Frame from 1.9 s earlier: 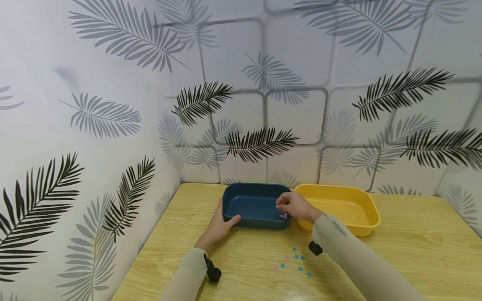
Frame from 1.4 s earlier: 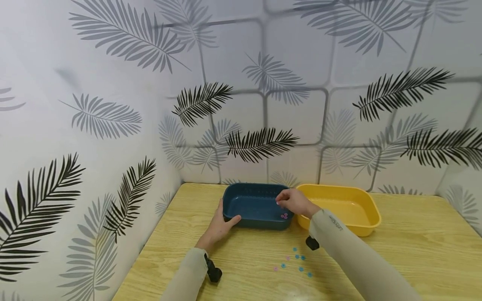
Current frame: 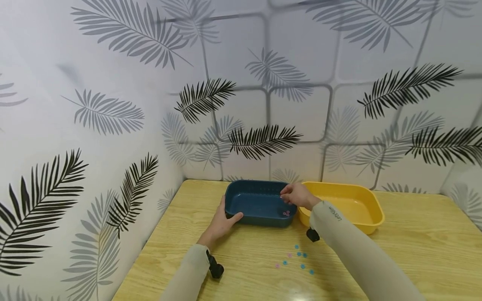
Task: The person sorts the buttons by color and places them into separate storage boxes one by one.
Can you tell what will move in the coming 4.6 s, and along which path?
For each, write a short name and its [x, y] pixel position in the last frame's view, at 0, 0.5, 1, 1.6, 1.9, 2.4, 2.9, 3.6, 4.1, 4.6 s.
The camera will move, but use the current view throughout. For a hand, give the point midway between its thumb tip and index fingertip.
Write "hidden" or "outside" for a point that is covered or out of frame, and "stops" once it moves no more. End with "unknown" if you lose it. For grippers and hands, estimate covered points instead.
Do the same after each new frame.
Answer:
small pink button: [282, 196] [285, 208] stops
right hand: [280, 192] [282, 193] [284, 206] [287, 236] [286, 244] [286, 247] [286, 248] [286, 249] [286, 248] [285, 243]

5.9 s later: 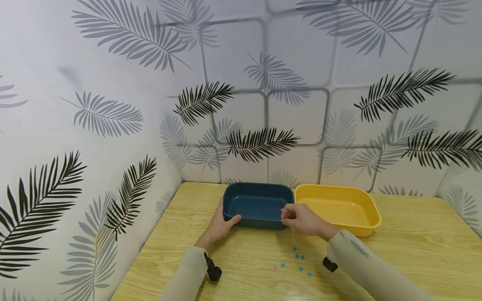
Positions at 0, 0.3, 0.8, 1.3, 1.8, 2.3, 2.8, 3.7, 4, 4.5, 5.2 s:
small pink button: [282, 221] [281, 218] [280, 213] [278, 208] [277, 204] [276, 201] [276, 199] [274, 209] stops
right hand: [280, 216] [279, 213] [278, 208] [276, 203] [275, 199] [274, 197] [274, 196] [276, 200] [276, 212] [276, 239] [276, 257]

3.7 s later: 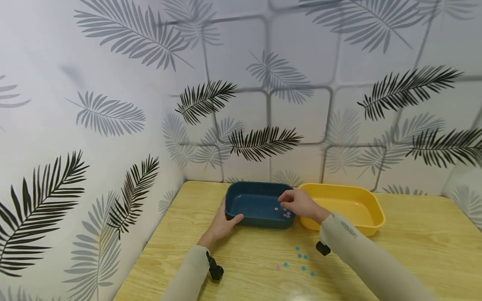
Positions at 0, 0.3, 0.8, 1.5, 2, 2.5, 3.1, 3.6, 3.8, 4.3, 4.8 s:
small pink button: [278, 268] [278, 268] [278, 268] [278, 268] [278, 268] [278, 268] [278, 268] [276, 269] [276, 269] [277, 266] [277, 246]
right hand: [278, 199] [278, 211] [278, 239] [279, 257] [276, 258] [275, 258] [274, 259] [274, 260] [274, 260] [276, 257] [275, 238]

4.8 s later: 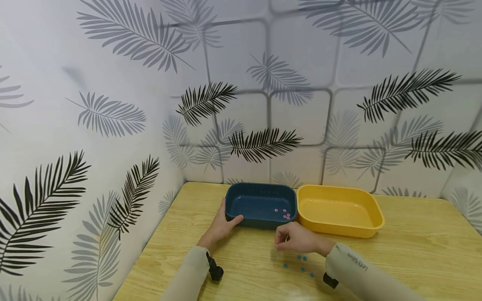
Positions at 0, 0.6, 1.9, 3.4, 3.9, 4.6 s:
small pink button: [276, 247] [279, 229] [276, 211] [274, 207] [275, 205] [271, 217]
right hand: [275, 239] [277, 223] [276, 207] [272, 202] [273, 201] [285, 203]

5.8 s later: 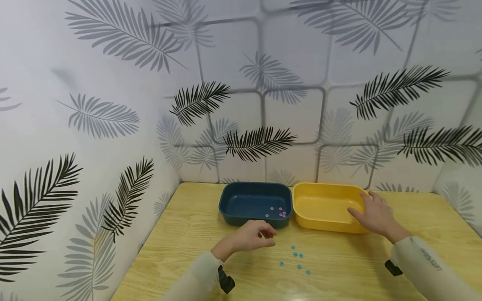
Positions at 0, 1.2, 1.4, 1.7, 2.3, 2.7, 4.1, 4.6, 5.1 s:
small blue button: [282, 263] hidden hidden [283, 264] [282, 263] [284, 245] [295, 202] [306, 205] [308, 205]
left hand: [274, 233] [283, 256] [281, 256] [281, 256] [279, 255] [282, 238] [293, 198] [303, 200] [304, 201]
right hand: [345, 197] [353, 201] stops

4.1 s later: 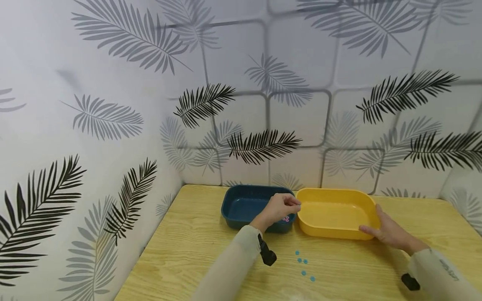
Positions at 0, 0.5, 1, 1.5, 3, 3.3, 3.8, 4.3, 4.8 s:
small blue button: [300, 206] [310, 209] [312, 210] [312, 208] [310, 215] stops
left hand: [297, 202] [307, 205] [309, 205] [308, 205] [305, 228] [299, 239] [295, 243] stops

